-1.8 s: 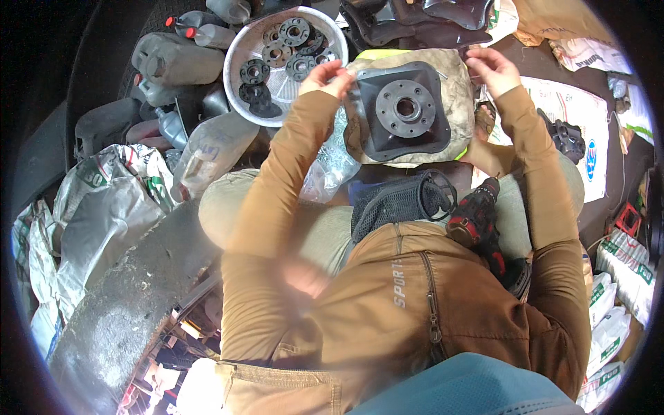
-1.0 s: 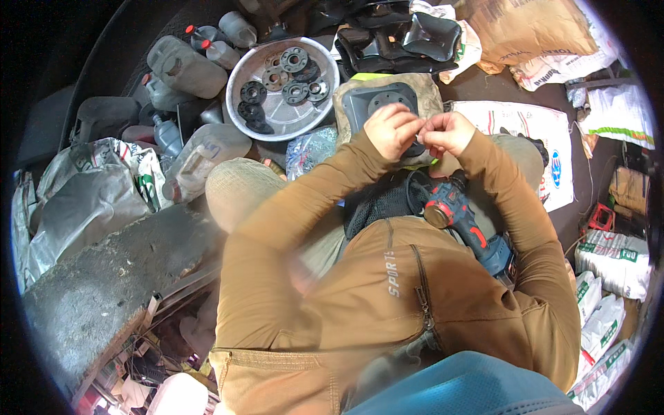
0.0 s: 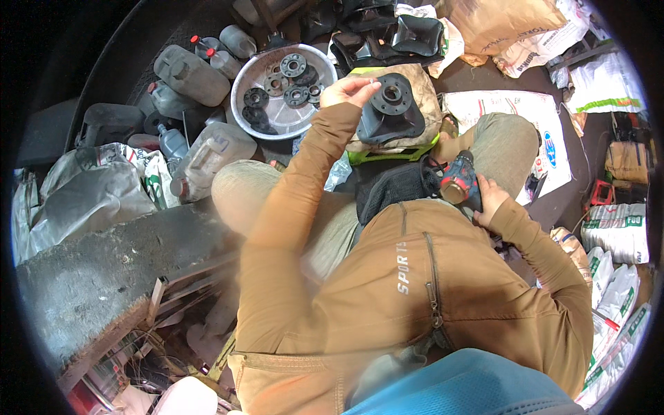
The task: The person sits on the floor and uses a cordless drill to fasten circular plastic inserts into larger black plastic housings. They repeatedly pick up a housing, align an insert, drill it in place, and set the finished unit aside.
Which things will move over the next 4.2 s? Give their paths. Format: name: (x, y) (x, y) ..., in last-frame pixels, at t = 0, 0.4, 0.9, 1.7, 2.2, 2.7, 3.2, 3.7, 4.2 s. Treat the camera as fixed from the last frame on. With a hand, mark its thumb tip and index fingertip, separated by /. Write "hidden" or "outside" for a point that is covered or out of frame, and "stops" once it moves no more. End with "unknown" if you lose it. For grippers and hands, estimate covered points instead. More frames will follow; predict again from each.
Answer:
red and blue cordless drill: (462, 185) (542, 139) (507, 133) (496, 93) (461, 71) (452, 74) (450, 69) (440, 59) (439, 65)
small silver screw: (377, 81) (401, 102) (410, 103) (411, 89) (399, 78) (397, 84) stops
left hand: (377, 88)/(374, 83) (398, 108)/(395, 104) (405, 109)/(404, 102) (406, 123)/(387, 72) (405, 124)/(385, 79) stops
right hand: (478, 210)/(481, 176) (535, 182)/(524, 166) (506, 172)/(497, 150) (502, 125)/(490, 104) (474, 96)/(458, 80) (468, 94)/(449, 80) (468, 84)/(445, 72) (457, 84)/(435, 76) (449, 82)/(428, 77)

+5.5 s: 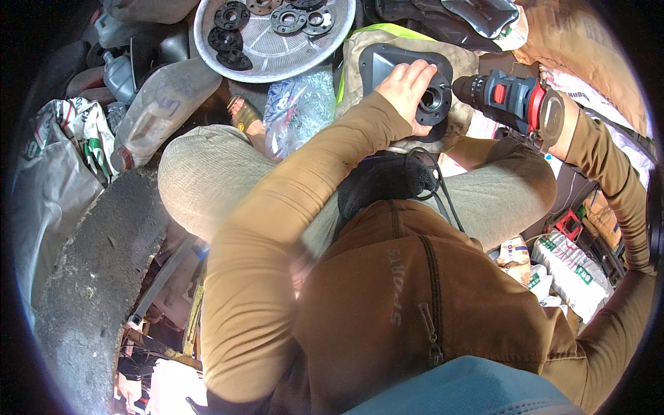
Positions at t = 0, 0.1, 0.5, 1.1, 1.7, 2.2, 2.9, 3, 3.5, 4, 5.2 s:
red and blue cordless drill: (516, 104) (504, 92) (508, 87) (508, 84) (511, 91) (503, 84) (536, 115) (548, 146) (524, 218) (526, 230) (463, 219)
round black plastic insert with holes: (428, 99) (417, 96) (424, 99) (426, 99) (425, 96) (423, 97) (426, 98) (426, 96) (429, 111) (429, 111) (418, 149)
small silver screw: (444, 86) (432, 83) hidden hidden hidden hidden (444, 84) (460, 95) hidden hidden hidden
left hand: (425, 125)/(433, 68) (420, 123)/(425, 67) (430, 123)/(421, 65) (430, 124)/(422, 67) (429, 120)/(420, 63) (430, 119)/(418, 63) (444, 128)/(421, 63) (443, 127)/(422, 61) (453, 157)/(474, 131) (454, 143)/(457, 135) (394, 134)/(392, 120)
right hand: (498, 120)/(479, 97) (505, 120)/(486, 99) (525, 124)/(508, 102) (521, 117)/(505, 98) (506, 121)/(505, 95) (520, 125)/(504, 97) (537, 167)/(530, 130) (543, 189)/(543, 153) (511, 247)/(518, 227) (510, 262)/(512, 252) (434, 152)/(429, 142)

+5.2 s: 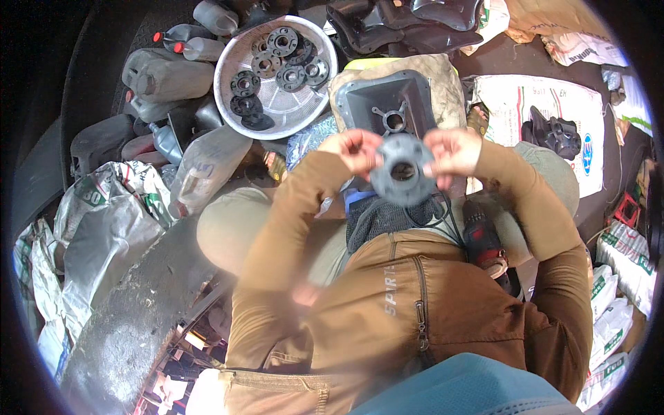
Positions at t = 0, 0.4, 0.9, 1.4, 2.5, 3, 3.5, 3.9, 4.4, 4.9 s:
red and blue cordless drill: (482, 237) (482, 237) (482, 237) (482, 237) (482, 237) (482, 251) (470, 234) (462, 224) (512, 233) (549, 254)
round black plastic insert with holes: (403, 171) (397, 130) (395, 123) stops
left hand: (379, 161)/(381, 147) (378, 124)/(374, 113) (374, 116)/(372, 110) (370, 117)/(375, 110) (300, 100)/(293, 92) (325, 160)/(324, 155) (326, 155)/(322, 151) (317, 156)/(314, 153) (319, 155)/(316, 152) (383, 151)/(387, 128)
right hand: (423, 171)/(422, 161) (413, 122)/(411, 117) (410, 118)/(408, 108) (410, 118)/(409, 108) (479, 81)/(473, 75) (487, 290)/(495, 258) (477, 272)/(492, 247) (471, 266)/(486, 240) (502, 282)/(514, 258) (506, 306)/(518, 279)

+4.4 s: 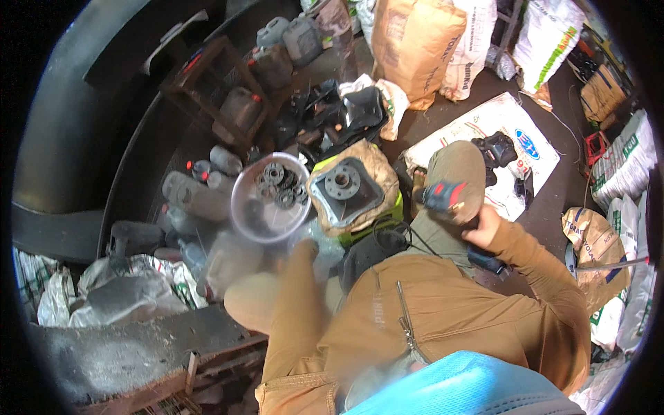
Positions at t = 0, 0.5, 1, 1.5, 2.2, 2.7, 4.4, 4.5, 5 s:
red and blue cordless drill: (453, 205) (462, 176) (450, 171) (456, 167) (435, 158) (401, 149) (446, 165) (447, 165) (437, 168)
small silver screw: hidden hidden (349, 175) (356, 171) hidden hidden (361, 185) stops
left hand: (316, 254)/(313, 253) (324, 179)/(325, 172) (337, 180)/(341, 173) (332, 176)/(337, 167) (333, 183)/(332, 177) (365, 206)/(365, 204) (351, 189)/(354, 183) stops
right hand: (463, 232)/(457, 210) (452, 220)/(443, 198) (444, 215)/(425, 196) (450, 213)/(424, 188) (439, 180)/(433, 167) (401, 163)/(405, 158) (451, 206)/(438, 191) (452, 207)/(439, 193) (445, 192)/(424, 186)

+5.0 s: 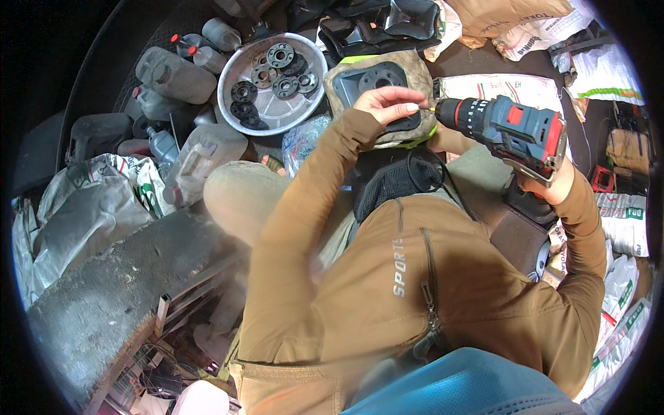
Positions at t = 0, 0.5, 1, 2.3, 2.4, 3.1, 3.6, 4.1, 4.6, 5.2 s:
red and blue cordless drill: (516, 135) (497, 99) (474, 83) (482, 94) (481, 92) (454, 67) (445, 62) (450, 58) (456, 66) (474, 64)
square black plastic horn housing: (376, 95) (378, 83) (377, 77) (379, 80) (379, 81) (375, 85) (371, 92) (371, 96) stops
small silver screw: (422, 108) (415, 76) (400, 61) (403, 68) (404, 65) (389, 62) (390, 68) (390, 73) (390, 77) (395, 71)
left hand: (412, 108)/(417, 97) (398, 116)/(375, 67) (395, 116)/(377, 71) (393, 118)/(376, 71) (393, 118)/(377, 71) (395, 116)/(377, 70) (399, 114)/(381, 70) (400, 114)/(381, 70) (401, 113)/(382, 69) (405, 114)/(377, 65)
right hand: (526, 170)/(510, 153) (503, 133)/(490, 98) (474, 104)/(460, 73) (494, 117)/(474, 84) (490, 115)/(471, 80) (460, 82)/(445, 69) (462, 75)/(449, 69) (469, 75)/(451, 65) (471, 87)/(451, 71) (472, 92)/(472, 83)

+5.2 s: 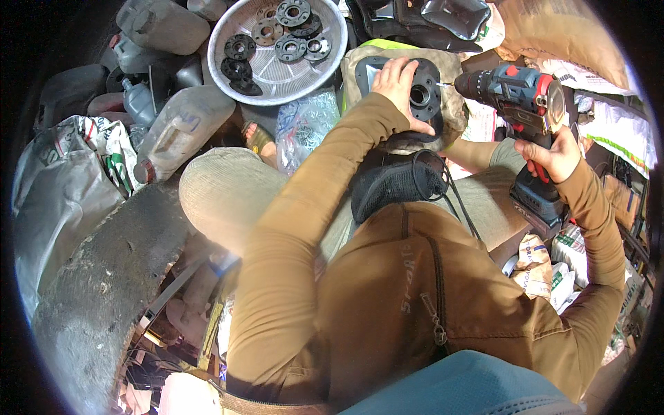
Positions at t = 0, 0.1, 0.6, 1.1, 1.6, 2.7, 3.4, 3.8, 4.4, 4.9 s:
red and blue cordless drill: (524, 107) (530, 110) (550, 145) (547, 152) (521, 120) (537, 168) (473, 229) stops
square black plastic horn housing: (400, 99) (402, 100) (402, 100) (402, 100) (402, 100) (402, 100) (395, 99) (401, 98) (410, 86) (410, 86)
round black plastic insert with holes: (419, 95) (419, 95) (419, 95) (419, 95) (419, 95) (419, 95) (419, 95) (409, 96) (415, 117) (409, 99)
small silver screw: (441, 84) (444, 84) (458, 95) (460, 105) hidden hidden hidden hidden hidden hidden
left hand: (428, 124)/(415, 62) (439, 119)/(425, 56) (452, 104)/(450, 94) (457, 110)/(452, 98) (429, 97)/(445, 95) (405, 66)/(424, 40) (362, 126)/(347, 66) (403, 132)/(391, 72) (391, 106)/(384, 106) (391, 86)/(385, 87)
right hand: (518, 147)/(519, 133) (525, 152)/(525, 135) (541, 195)/(545, 165) (538, 207)/(543, 178) (527, 177)/(522, 154) (536, 214)/(539, 175) (518, 242)/(513, 210) (421, 91)/(427, 77) (431, 120)/(423, 111) (420, 96)/(416, 90)

